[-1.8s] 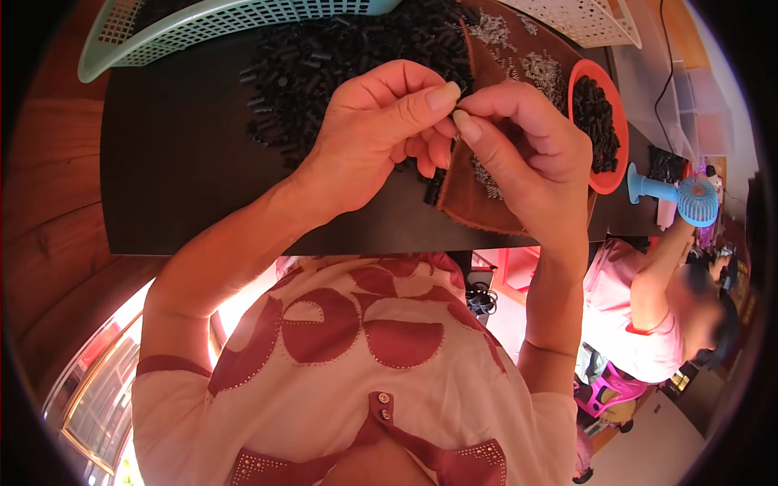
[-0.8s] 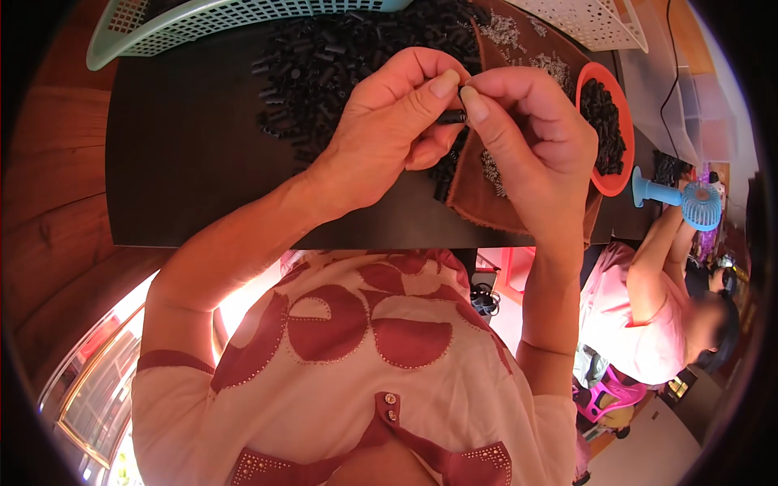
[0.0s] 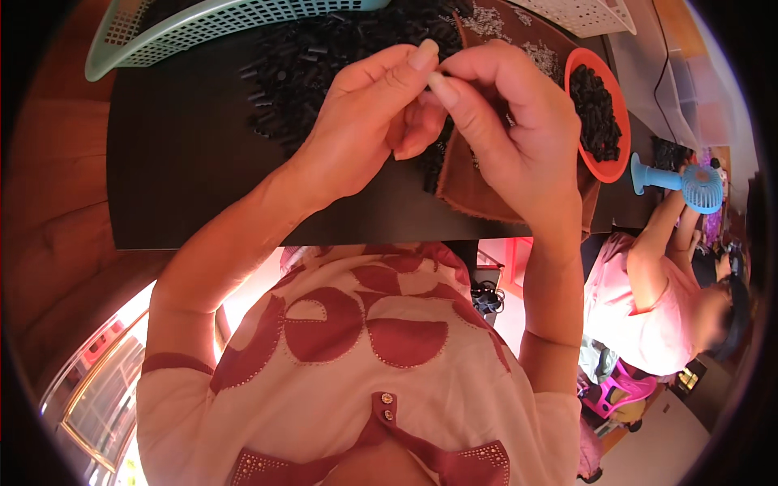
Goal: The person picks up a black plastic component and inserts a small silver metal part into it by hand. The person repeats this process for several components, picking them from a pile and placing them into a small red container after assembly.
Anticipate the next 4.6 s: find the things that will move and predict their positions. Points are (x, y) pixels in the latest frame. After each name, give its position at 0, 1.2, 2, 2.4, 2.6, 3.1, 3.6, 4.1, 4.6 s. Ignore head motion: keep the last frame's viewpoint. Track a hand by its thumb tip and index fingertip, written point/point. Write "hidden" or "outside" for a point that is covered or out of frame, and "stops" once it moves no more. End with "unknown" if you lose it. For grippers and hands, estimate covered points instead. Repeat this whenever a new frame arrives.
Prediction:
black plastic cord-lock barrel: hidden (321, 48) (335, 57) (339, 66) (326, 58) (326, 60) (334, 58) (339, 54) (340, 55)
left hand: (417, 42)/(448, 89) (301, 29)/(331, 62) (310, 41)/(337, 69) (315, 45)/(342, 74) (300, 44)/(328, 71) (300, 43)/(330, 75) (306, 39)/(339, 70) (301, 39)/(324, 61) (304, 30)/(331, 59)
right hand: (449, 79)/(452, 74) (455, 75)/(450, 66) (535, 68)/(531, 64) (600, 112)/(601, 103) (522, 85)/(519, 71) (437, 59)/(429, 46) (423, 65)/(426, 58) (449, 60)/(437, 48) (425, 66)/(434, 57)

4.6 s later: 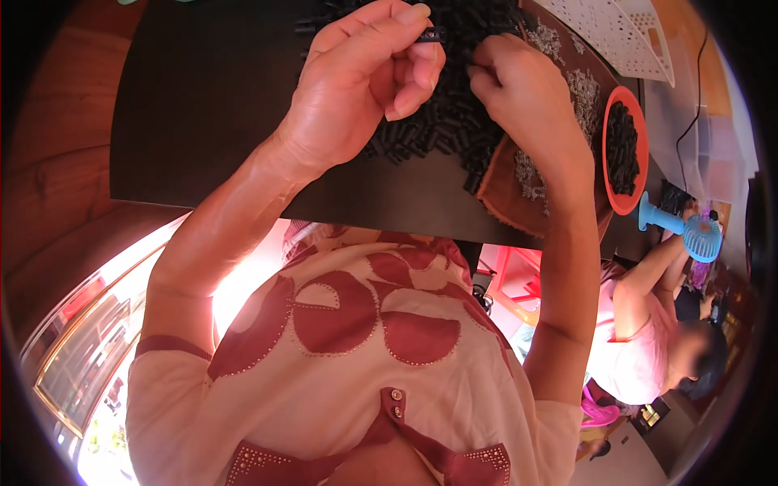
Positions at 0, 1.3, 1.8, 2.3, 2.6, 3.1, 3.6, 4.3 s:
black plastic cord-lock barrel: (428, 35) (513, 114) (522, 130) (520, 132) (522, 132) (521, 149) (524, 158) (522, 165)
black plastic plunger: hidden (538, 127) (535, 139) (532, 141) (533, 143) (532, 158) (532, 169) hidden
left hand: outside/(418, 37) (507, 78)/(505, 112) (524, 95)/(514, 132) (526, 100)/(513, 137) (524, 94)/(515, 130) (524, 116)/(506, 144) (534, 122)/(512, 153) (532, 117)/(515, 156)
right hand: (484, 68)/(495, 61) (548, 143)/(554, 130) (537, 150)/(551, 143) (532, 153)/(541, 149) (530, 152)/(538, 140) (527, 165)/(543, 162) (514, 173)/(540, 166) (509, 179)/(539, 170)

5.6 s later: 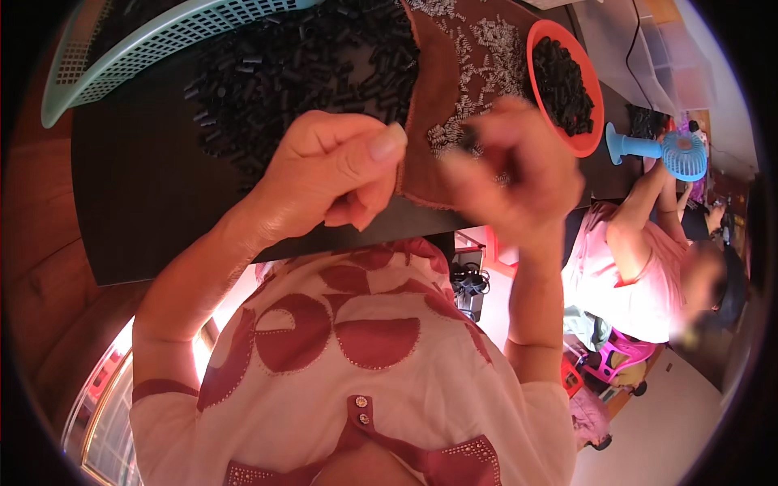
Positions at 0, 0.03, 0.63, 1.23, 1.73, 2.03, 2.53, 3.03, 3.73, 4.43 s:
black plastic cord-lock barrel: (469, 139) (505, 118) hidden hidden hidden hidden hidden hidden hidden hidden
black plastic cord-lock barrel: hidden hidden hidden hidden (398, 79) (386, 104) (414, 119) (440, 134) (445, 152) (427, 104)
left hand: (392, 127)/(374, 188) (386, 120)/(366, 185) (293, 36)/(310, 106) (223, 28)/(257, 72) (287, 28)/(309, 81) (371, 72)/(375, 112) (413, 97)/(419, 146) (424, 109)/(428, 140) (433, 131)/(436, 159) (404, 80)/(423, 123)
right hand: (457, 145)/(491, 127) (486, 126)/(513, 111) (563, 85)/(571, 71) (377, 65)/(373, 51) (400, 88)/(410, 71) (406, 108)/(400, 89) (438, 121)/(447, 112) (495, 41)/(494, 33) (469, 36)/(465, 27) (449, 103)/(454, 96)

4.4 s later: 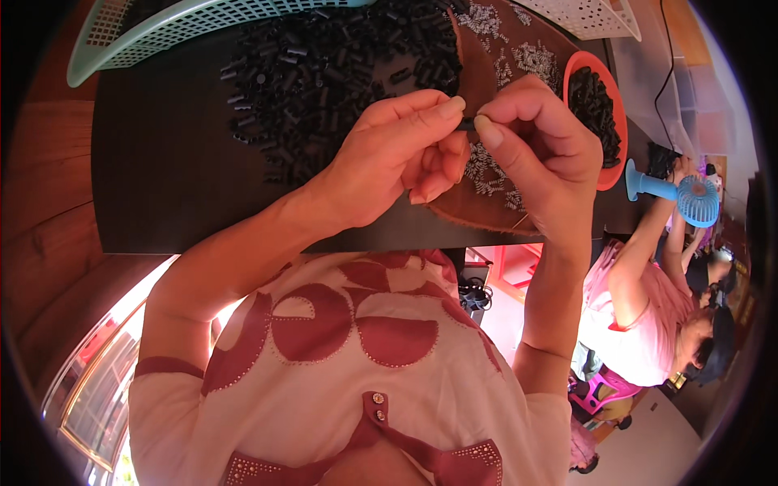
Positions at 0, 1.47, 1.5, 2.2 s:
black plastic cord-lock barrel: (466, 124) (464, 172) (461, 169) (486, 140)
black plastic plunger: hidden (416, 44) (425, 44) (519, 159)
left hand: (447, 97)/(460, 142) (460, 147)/(456, 182) (459, 146)/(454, 180) (476, 112)/(484, 140)
right hand: (487, 126)/(493, 120) (422, 47)/(431, 42) (431, 45)/(437, 41) (515, 163)/(533, 157)

